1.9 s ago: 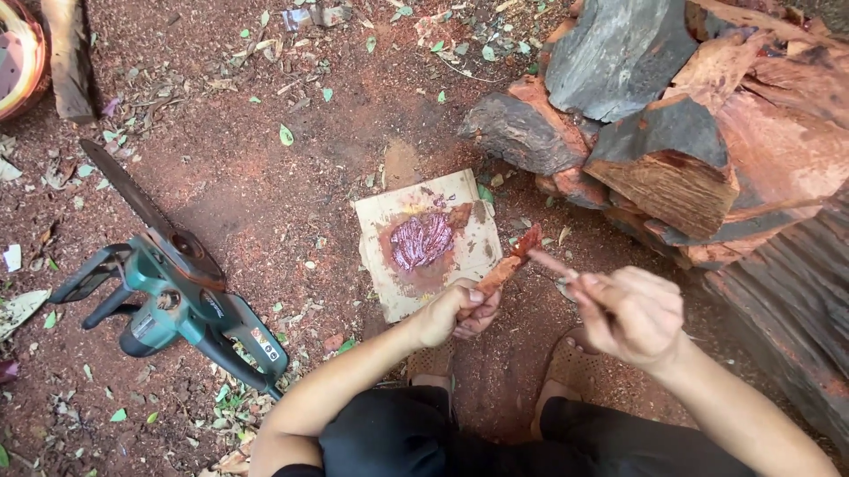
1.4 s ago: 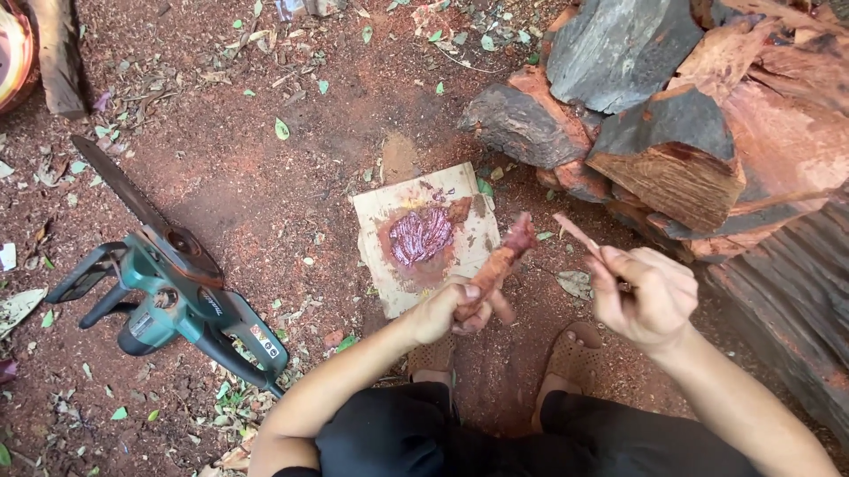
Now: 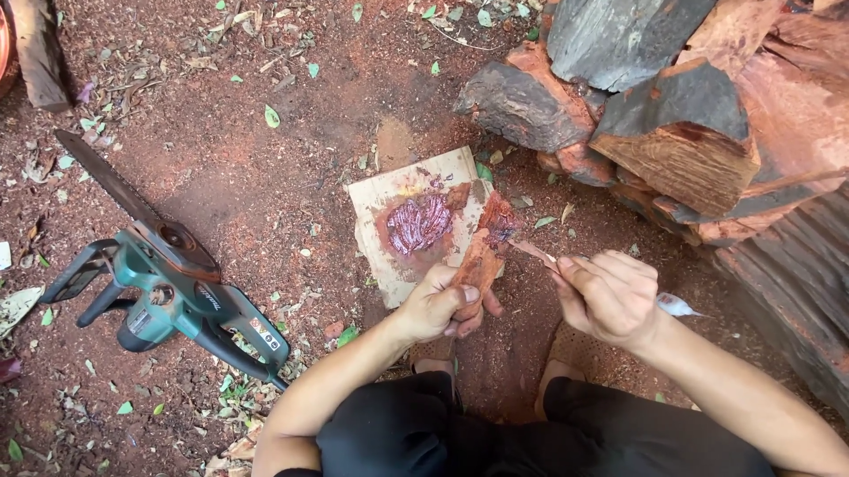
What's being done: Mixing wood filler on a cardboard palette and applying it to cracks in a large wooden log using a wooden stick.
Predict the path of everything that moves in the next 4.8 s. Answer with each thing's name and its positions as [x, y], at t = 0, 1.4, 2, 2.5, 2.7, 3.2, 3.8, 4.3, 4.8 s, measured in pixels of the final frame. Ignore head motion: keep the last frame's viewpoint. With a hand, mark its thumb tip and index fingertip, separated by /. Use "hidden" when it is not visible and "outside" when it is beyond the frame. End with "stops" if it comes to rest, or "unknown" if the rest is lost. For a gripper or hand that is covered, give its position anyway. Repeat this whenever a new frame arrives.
reddish wood wedge coated with filler: [483, 252] [493, 251] [492, 260] [494, 271] [492, 272] [493, 269] [468, 254] [489, 260] [492, 257]
thin wooden applicator stick: [537, 254] [536, 243] [562, 259] [568, 260] [565, 260] [570, 254] [566, 260] [530, 263] [514, 270]
left hand: [473, 292]/[492, 306] [482, 296]/[502, 305] [484, 304]/[491, 290] [483, 312]/[497, 291] [478, 316]/[503, 288] [476, 312]/[499, 261] [467, 304]/[463, 297] [468, 314]/[479, 297] [473, 313]/[486, 296]
right hand: [559, 274]/[559, 270] [561, 265]/[561, 264] [585, 274]/[592, 265] [592, 269]/[587, 265] [592, 269]/[584, 264] [595, 265]/[593, 260] [584, 268]/[586, 258] [547, 277]/[544, 268] [533, 281]/[531, 275]

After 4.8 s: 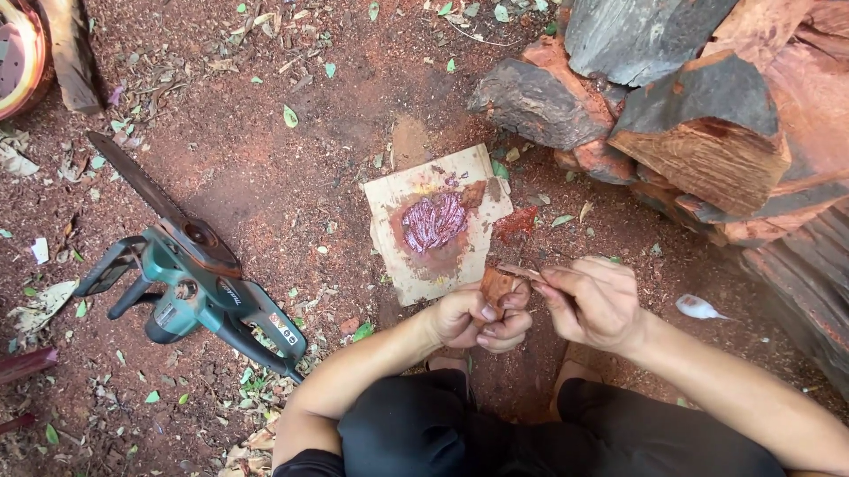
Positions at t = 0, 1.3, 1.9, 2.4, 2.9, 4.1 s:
reddish wood wedge coated with filler: [504, 258] [549, 189] [670, 121] [677, 131] [670, 123] [698, 120]
thin wooden applicator stick: [525, 273] [819, 204] [742, 171] [726, 196] [721, 203] [751, 178]
left hand: [484, 316]/[498, 299] [542, 255]/[549, 252] [679, 160]/[668, 172] [682, 157]/[676, 162] [696, 156]/[668, 166] [722, 149]/[685, 136]
right hand: [545, 285]/[544, 278] [824, 221]/[841, 216] [742, 178]/[747, 170] [732, 203]/[734, 195] [728, 213]/[731, 207] [765, 187]/[759, 177]

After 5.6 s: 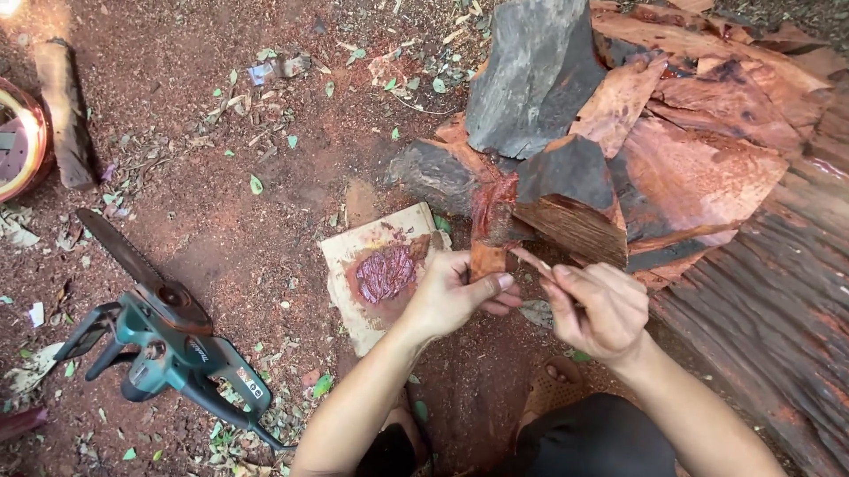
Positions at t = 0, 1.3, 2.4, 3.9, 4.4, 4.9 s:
reddish wood wedge coated with filler: [491, 231] [509, 248] [517, 228] [565, 204] [439, 196] [352, 225]
thin wooden applicator stick: [535, 262] [553, 273] [713, 203] [705, 229] [521, 314] [422, 280]
left hand: [505, 281]/[510, 274] [514, 292]/[515, 287] [528, 272]/[536, 269] [590, 251]/[561, 235] [429, 219]/[451, 218] [358, 256]/[365, 260]
right hand: [555, 280]/[554, 273] [566, 299]/[561, 291] [696, 229]/[709, 221] [671, 276]/[676, 262] [523, 327]/[521, 320] [434, 286]/[436, 286]

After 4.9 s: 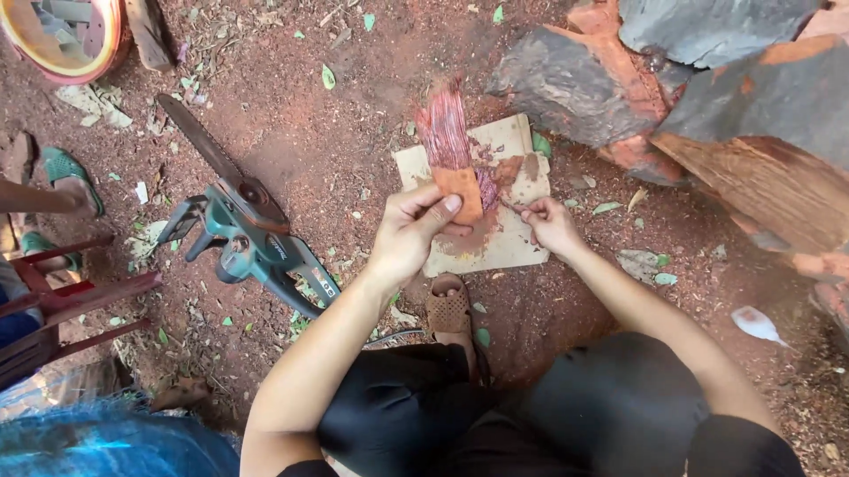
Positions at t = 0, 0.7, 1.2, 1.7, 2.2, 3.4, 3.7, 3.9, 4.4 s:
reddish wood wedge coated with filler: [450, 156] [740, 261] outside outside outside outside outside outside outside
left hand: [455, 197]/[463, 201] [748, 311]/[746, 305] [809, 192]/outside [794, 176]/[837, 131] [826, 165]/[839, 130] [802, 165]/[834, 128] [765, 166]/[816, 133] [787, 164]/[829, 137] [796, 165]/[838, 131]
right hand: [525, 211]/[528, 210] [739, 324]/[762, 295] outside outside outside outside outside outside outside

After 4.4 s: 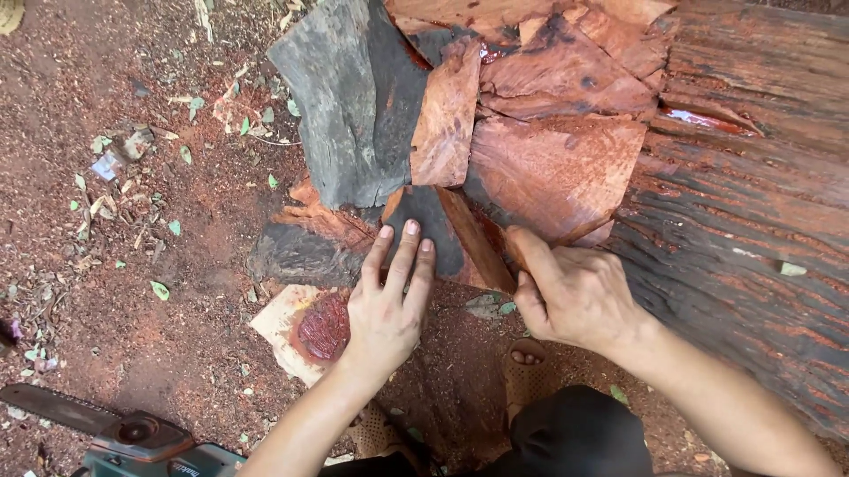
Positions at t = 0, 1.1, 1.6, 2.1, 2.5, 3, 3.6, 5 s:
reddish wood wedge coated with filler: [501, 241] [480, 225] [488, 240] [495, 233] [491, 237] [490, 236] [485, 229] [544, 206]
left hand: [428, 267]/[428, 240] [430, 270]/[429, 245] [433, 277]/[435, 256] [435, 274]/[434, 254] [432, 278]/[432, 252] [428, 277]/[431, 250] [422, 270]/[430, 241] [344, 293]/[353, 281]
right hand: [528, 275]/[511, 238] [494, 253]/[487, 214] [506, 281]/[504, 252] [515, 274]/[519, 233] [515, 273]/[514, 248] [509, 274]/[509, 246] [511, 257]/[499, 241] [523, 349]/[509, 334]

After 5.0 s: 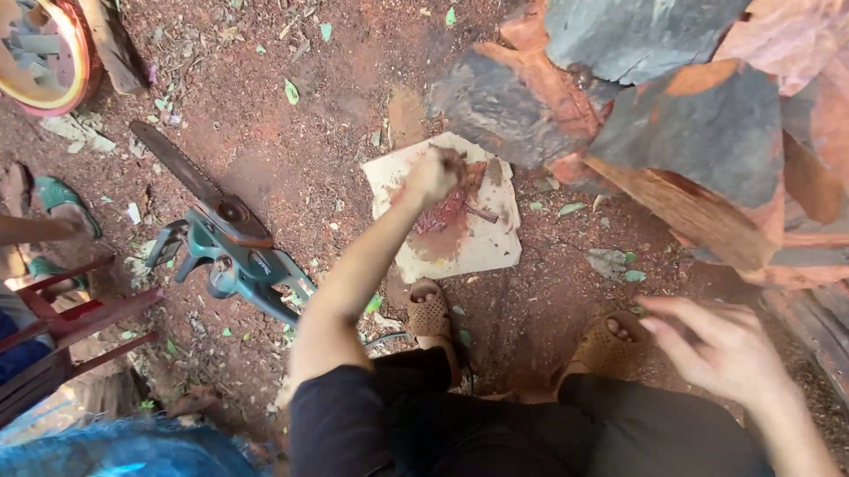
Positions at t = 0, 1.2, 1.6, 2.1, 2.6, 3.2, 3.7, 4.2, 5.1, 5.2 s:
reddish wood wedge coated with filler: [812, 179] outside outside outside outside outside outside outside stops
left hand: [451, 180]/[464, 171] [757, 284]/[821, 257] [642, 326]/[676, 288] [477, 265]/[483, 255] [696, 274]/[744, 261] [783, 216]/[830, 174] [764, 215]/[808, 185] [714, 218]/[761, 164] [496, 148]/[495, 157] [478, 150]/[482, 148]
right hand: [656, 327]/[650, 305] outside outside outside outside outside outside outside [758, 463]/[768, 440] [756, 463]/[768, 437]

